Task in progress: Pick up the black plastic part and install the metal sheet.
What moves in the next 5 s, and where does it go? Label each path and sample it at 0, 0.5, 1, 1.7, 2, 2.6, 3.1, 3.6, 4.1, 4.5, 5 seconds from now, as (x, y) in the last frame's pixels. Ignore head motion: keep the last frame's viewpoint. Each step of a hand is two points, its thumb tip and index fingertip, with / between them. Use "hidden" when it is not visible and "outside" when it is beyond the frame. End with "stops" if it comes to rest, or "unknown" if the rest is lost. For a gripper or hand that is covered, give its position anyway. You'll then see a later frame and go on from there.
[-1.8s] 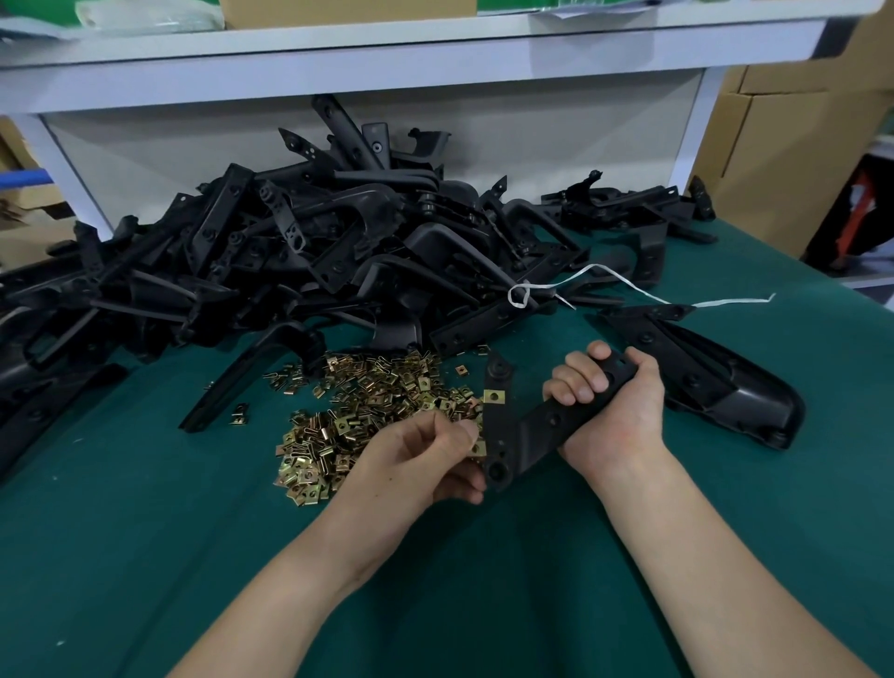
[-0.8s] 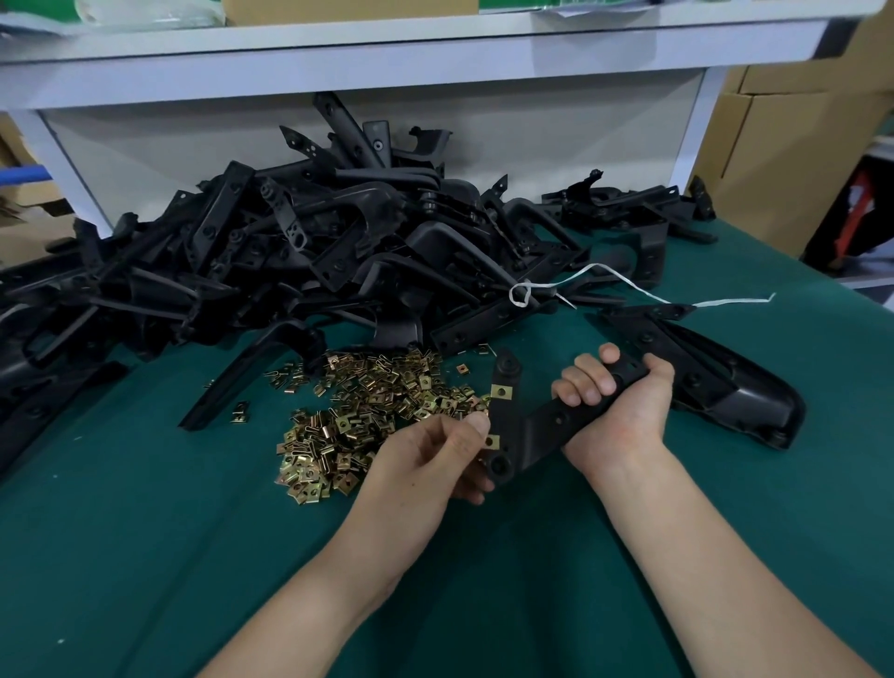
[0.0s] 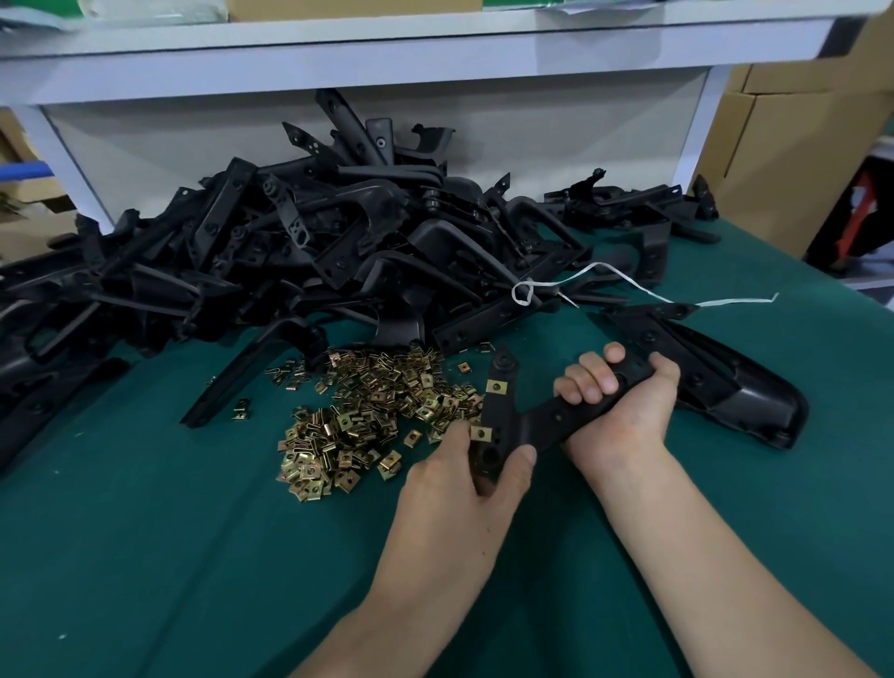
left hand: (532, 445)/(501, 466) (525, 441)/(503, 469) (523, 442)/(500, 473) (522, 443)/(499, 478) (522, 443)/(500, 481) (531, 448)/(520, 452) (524, 446)/(504, 475) (509, 440)/(493, 468) (515, 441)/(477, 421) (510, 437)/(472, 432) (509, 440)/(474, 425)
right hand: (644, 347)/(615, 358) (640, 346)/(613, 359) (638, 346)/(612, 358) (637, 346)/(610, 358) (636, 347)/(611, 359) (632, 348)/(615, 358) (626, 349)/(610, 358) stops

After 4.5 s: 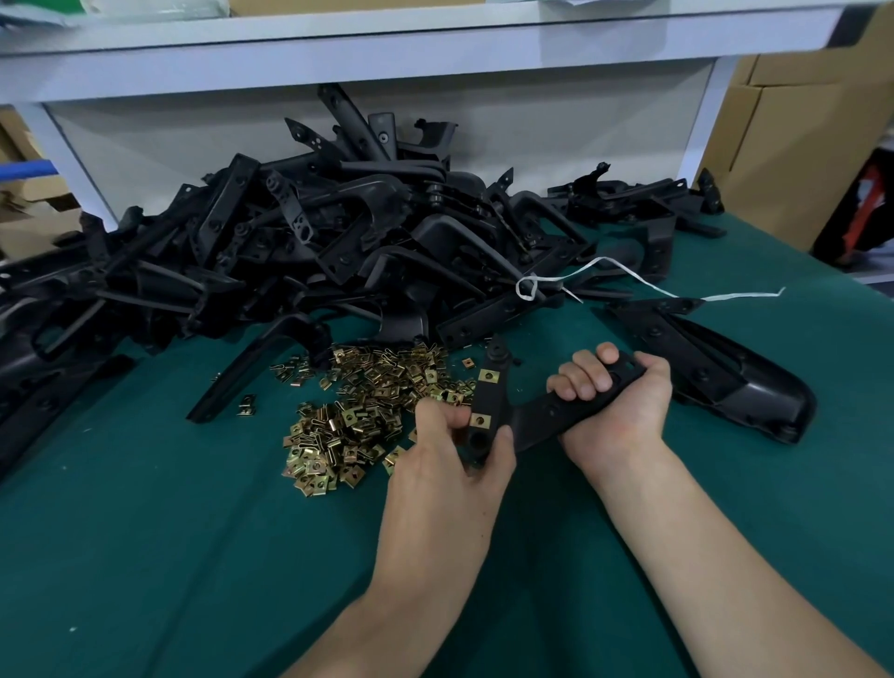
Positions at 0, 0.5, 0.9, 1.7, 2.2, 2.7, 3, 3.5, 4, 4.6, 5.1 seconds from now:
black plastic bracket: (536, 417) (535, 415) (537, 415) (541, 416) (543, 409) (541, 412) (538, 414) (514, 376) (493, 367) (444, 369) (462, 378)
brass metal clip: (481, 419) (478, 414) (478, 414) (485, 420) (493, 420) (488, 424) (475, 421) (513, 322) (532, 295) (460, 327) (478, 340)
left hand: (515, 432)/(477, 427) (515, 434)/(479, 419) (517, 431)/(479, 423) (520, 429)/(493, 453) (525, 429)/(503, 431) (526, 436)/(495, 459) (515, 428)/(492, 457) (501, 426)/(471, 326) (508, 421)/(484, 334) (449, 395)/(427, 357) (461, 407)/(441, 371)
right hand: (626, 349)/(612, 360) (628, 349)/(613, 362) (626, 349)/(614, 360) (626, 348)/(613, 361) (625, 351)/(617, 358) (622, 343)/(609, 357) (621, 334)/(587, 343) (465, 374)/(444, 388) (418, 412)/(384, 413) (517, 351)/(487, 332) (519, 336)/(488, 323)

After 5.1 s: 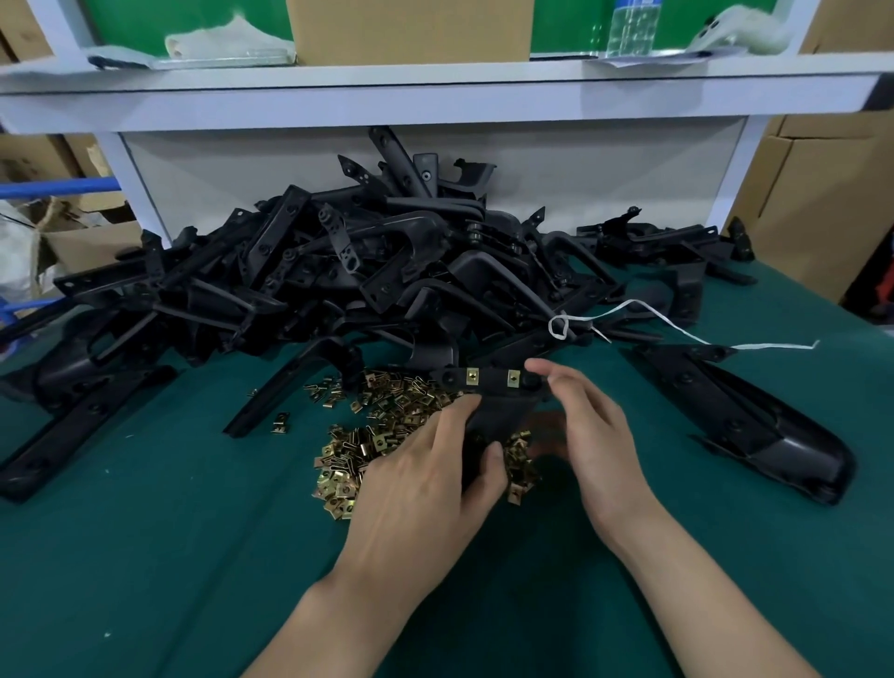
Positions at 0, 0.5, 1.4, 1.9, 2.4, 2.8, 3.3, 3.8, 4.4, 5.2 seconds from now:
black plastic bracket: (494, 414) (512, 425) (529, 438) (528, 441) (505, 406) (401, 405) (394, 399) (404, 380) (418, 380) (418, 375)
brass metal clip: (513, 377) (525, 383) (541, 389) (550, 393) (499, 407) (460, 419) (454, 430) (450, 439) (456, 428) (470, 419)
left hand: (495, 443)/(475, 405) (511, 463)/(496, 415) (526, 476)/(522, 424) (528, 482)/(524, 429) (455, 444)/(453, 421) (381, 414)/(395, 379) (379, 416)/(391, 371) (382, 404)/(400, 346) (399, 417)/(397, 337) (396, 417)/(395, 347)
right hand: (552, 376)/(523, 361) (528, 391)/(518, 370) (523, 374)/(525, 375) (513, 385)/(523, 379) (543, 366)/(507, 361) (476, 424)/(454, 389) (460, 438)/(442, 397) (445, 456)/(436, 408) (454, 446)/(446, 401) (466, 434)/(454, 386)

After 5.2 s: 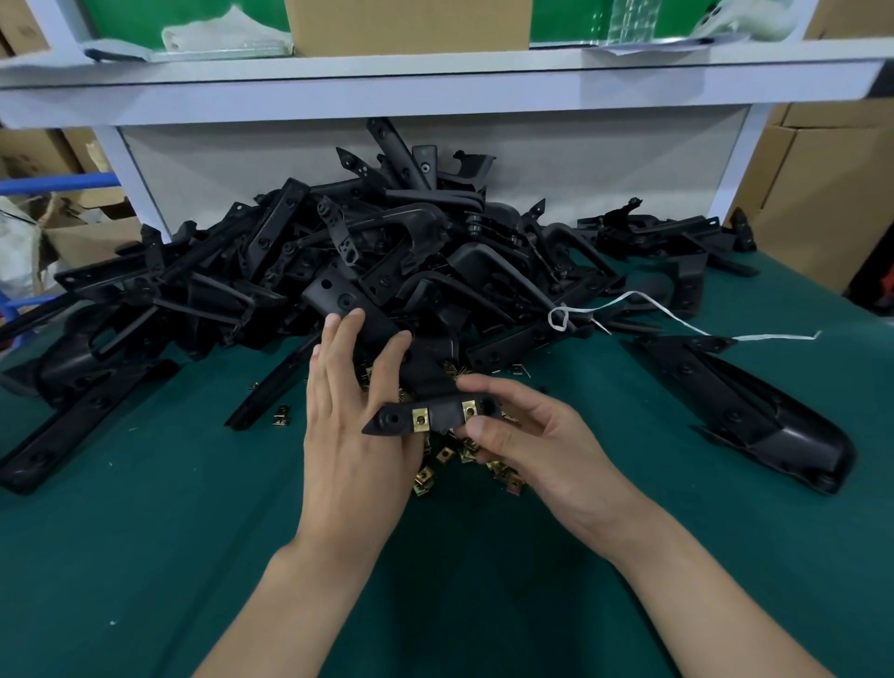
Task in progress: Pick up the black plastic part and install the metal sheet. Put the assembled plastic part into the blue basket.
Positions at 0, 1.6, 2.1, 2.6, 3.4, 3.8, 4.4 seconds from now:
black plastic bracket: (418, 366) outside hidden hidden hidden hidden hidden
brass metal clip: (469, 410) outside hidden hidden hidden hidden hidden
black plastic bracket: (284, 375) (284, 375) (284, 375) (284, 375) (284, 375) (284, 375) (320, 333)
left hand: (396, 408)/(395, 339) outside unknown
right hand: (465, 425)/(453, 377) outside/(811, 518) unknown

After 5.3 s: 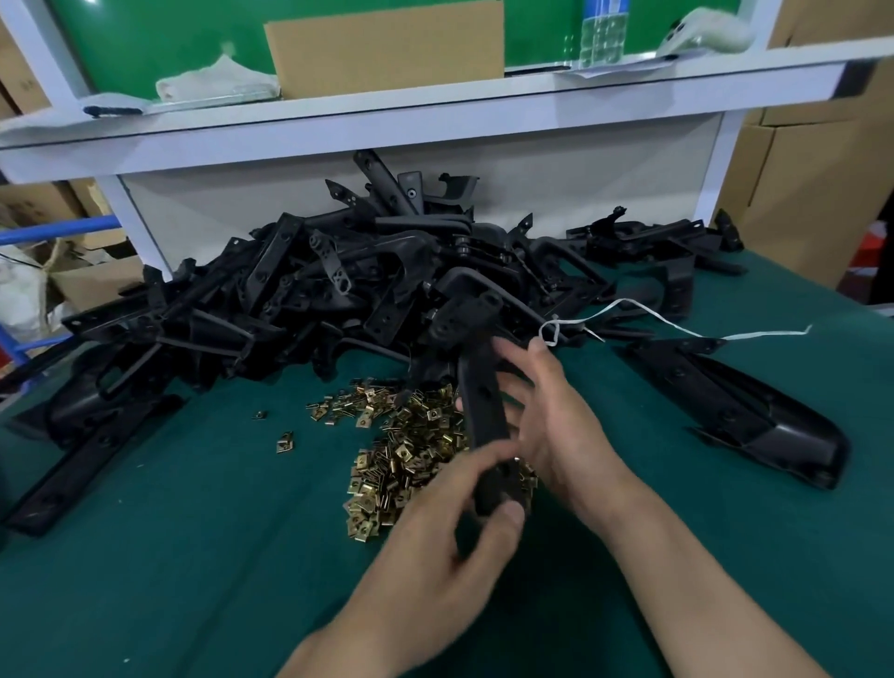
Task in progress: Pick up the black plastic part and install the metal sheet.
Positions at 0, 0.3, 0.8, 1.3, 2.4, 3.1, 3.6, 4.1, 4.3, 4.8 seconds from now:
black plastic bracket: (482, 398) (553, 429) (593, 454) (521, 431) (518, 459) (596, 494) (592, 487) (593, 484) (593, 484) (582, 487)
brass metal clip: hidden hidden hidden hidden hidden hidden (424, 430) (429, 443) (428, 443) (536, 480)
left hand: (519, 509)/(528, 447) (515, 499)/(529, 449) (459, 482)/(431, 425) (460, 481)/(448, 442) (432, 459)/(420, 449) (408, 442)/(401, 450) (411, 427)/(409, 451) (431, 454)/(427, 446) (427, 451)/(420, 449) (533, 483)/(534, 490)
right hand: (528, 335)/(478, 339) (551, 326)/(506, 344) (542, 362)/(529, 375) (495, 413)/(507, 402) (516, 402)/(495, 413) (523, 419)/(496, 413) (539, 404)/(514, 431) (543, 393)/(509, 419) (550, 394)/(508, 420) (531, 438)/(495, 384)

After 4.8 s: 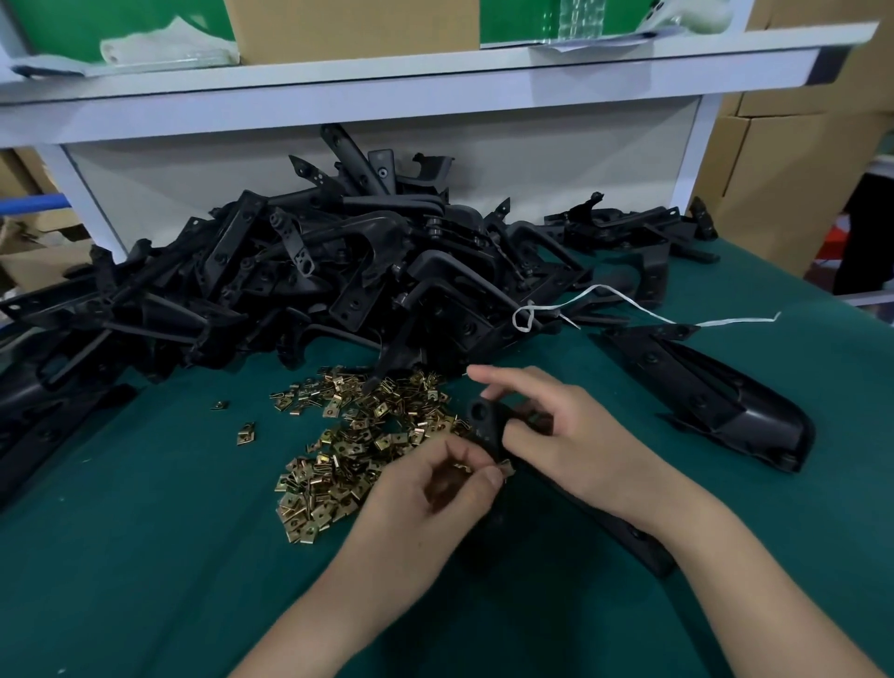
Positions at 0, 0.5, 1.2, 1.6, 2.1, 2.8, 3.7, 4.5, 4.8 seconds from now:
black plastic bracket: (552, 475) (491, 415) (499, 410) stops
brass metal clip: (503, 468) (471, 435) (431, 417) (427, 410) (426, 409) (425, 401) (417, 419) (402, 410) (422, 413)
left hand: (500, 471)/(501, 479) (465, 442)/(469, 445) (434, 427)/(433, 421) (433, 425)/(432, 401) (430, 423)/(440, 390) (405, 406)/(432, 411) (404, 414)/(402, 430) (388, 407)/(411, 403) (421, 426)/(409, 376)
right hand: (500, 425)/(463, 370) (473, 444)/(482, 385) (485, 430)/(503, 398) (485, 431)/(502, 402) (489, 431)/(504, 399) (486, 431)/(502, 403) stops

